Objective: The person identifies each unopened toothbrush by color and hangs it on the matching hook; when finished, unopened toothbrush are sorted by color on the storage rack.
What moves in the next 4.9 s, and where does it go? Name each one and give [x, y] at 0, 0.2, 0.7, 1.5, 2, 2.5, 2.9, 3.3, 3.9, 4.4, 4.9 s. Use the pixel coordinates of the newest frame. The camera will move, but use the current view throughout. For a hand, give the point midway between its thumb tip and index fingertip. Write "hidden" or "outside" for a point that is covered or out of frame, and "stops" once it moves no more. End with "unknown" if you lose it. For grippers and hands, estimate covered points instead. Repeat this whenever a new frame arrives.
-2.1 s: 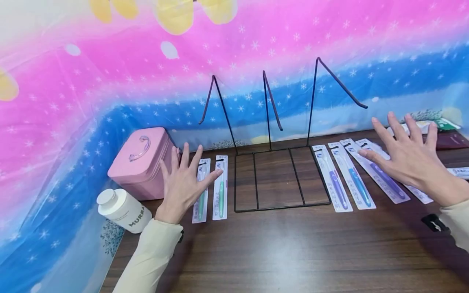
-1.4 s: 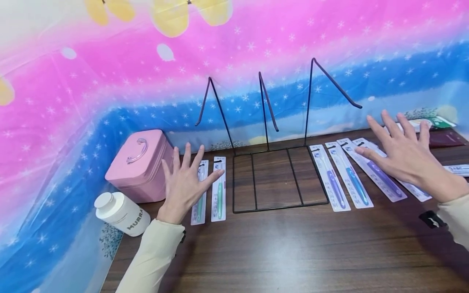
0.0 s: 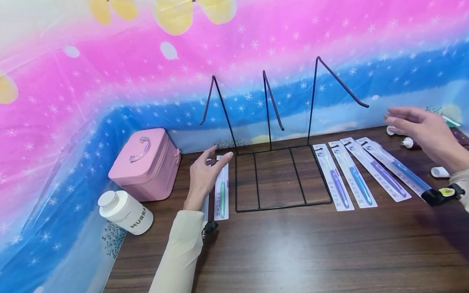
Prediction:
blue toothbrush in blister pack: [396, 168] [396, 168] [396, 168] [396, 168] [396, 168] [396, 166] [397, 160] [398, 159] [389, 139] [383, 138] [372, 147]
left hand: [219, 150] [222, 153] [228, 165] [233, 175] stops
right hand: [376, 116] [377, 118] [378, 128] [370, 136] [365, 144] [366, 146] [370, 140] [377, 135] [378, 119] [382, 115] [372, 123]

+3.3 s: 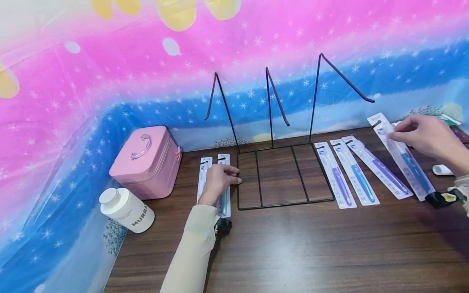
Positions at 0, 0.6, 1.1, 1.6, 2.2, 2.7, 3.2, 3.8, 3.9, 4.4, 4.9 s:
blue toothbrush in blister pack: [401, 156] [393, 136] [388, 134] [377, 144] [364, 141] [348, 123] [335, 111] [327, 102] [326, 102] [324, 99] [324, 98]
right hand: [379, 133] [381, 116] [386, 112] [376, 119] [362, 120] [346, 108] [333, 95] [325, 87] [324, 87] [324, 86] [335, 100]

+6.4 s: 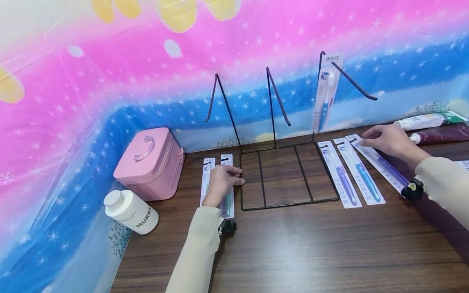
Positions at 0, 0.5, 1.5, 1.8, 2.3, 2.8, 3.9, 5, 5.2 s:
purple toothbrush in blister pack: [382, 164] [381, 164] [386, 154] [390, 149] [391, 134] [397, 120] [305, 160] [280, 132] [278, 124]
right hand: [349, 140] [351, 143] [358, 131] [367, 124] [382, 109] [398, 96] [303, 141] [275, 115] [272, 107]

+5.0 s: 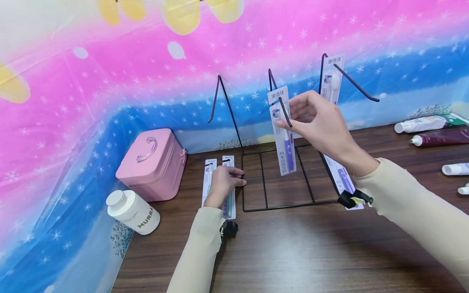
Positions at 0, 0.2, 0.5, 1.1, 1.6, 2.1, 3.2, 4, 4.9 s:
purple toothbrush in blister pack: [283, 133] [281, 125] [278, 118] [276, 114] stops
blue toothbrush in blister pack: [363, 176] [363, 176] [363, 176] [363, 176] [363, 176] [363, 176] [362, 172] [367, 164] [382, 145]
right hand: [277, 117] [275, 108] [272, 102] [272, 99] [301, 118] [341, 130] [339, 148] [349, 140] [372, 119]

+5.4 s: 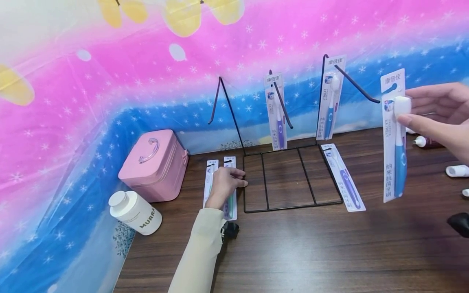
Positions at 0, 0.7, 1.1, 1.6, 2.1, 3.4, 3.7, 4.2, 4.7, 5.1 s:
blue toothbrush in blister pack: [394, 137] [381, 152] [365, 140] [347, 120] [335, 109] [328, 106] stops
purple toothbrush in blister pack: [343, 177] [343, 177] [343, 177] [343, 177] [343, 177] [343, 177] [343, 177] [343, 177] [344, 176] [355, 174]
right hand: [393, 106] [377, 123] [364, 118] [346, 104] [336, 94] [346, 113] [340, 125] [325, 145] [325, 151] [333, 149]

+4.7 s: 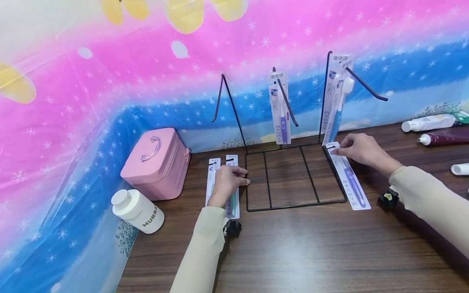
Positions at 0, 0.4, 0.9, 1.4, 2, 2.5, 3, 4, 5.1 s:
purple toothbrush in blister pack: [348, 175] [359, 172] [371, 167] [385, 161] [395, 141] [394, 135] [342, 156] [305, 152] [289, 120]
right hand: [328, 150] [336, 148] [350, 139] [368, 129] [392, 112] [396, 106] [336, 132] [293, 132] [279, 100]

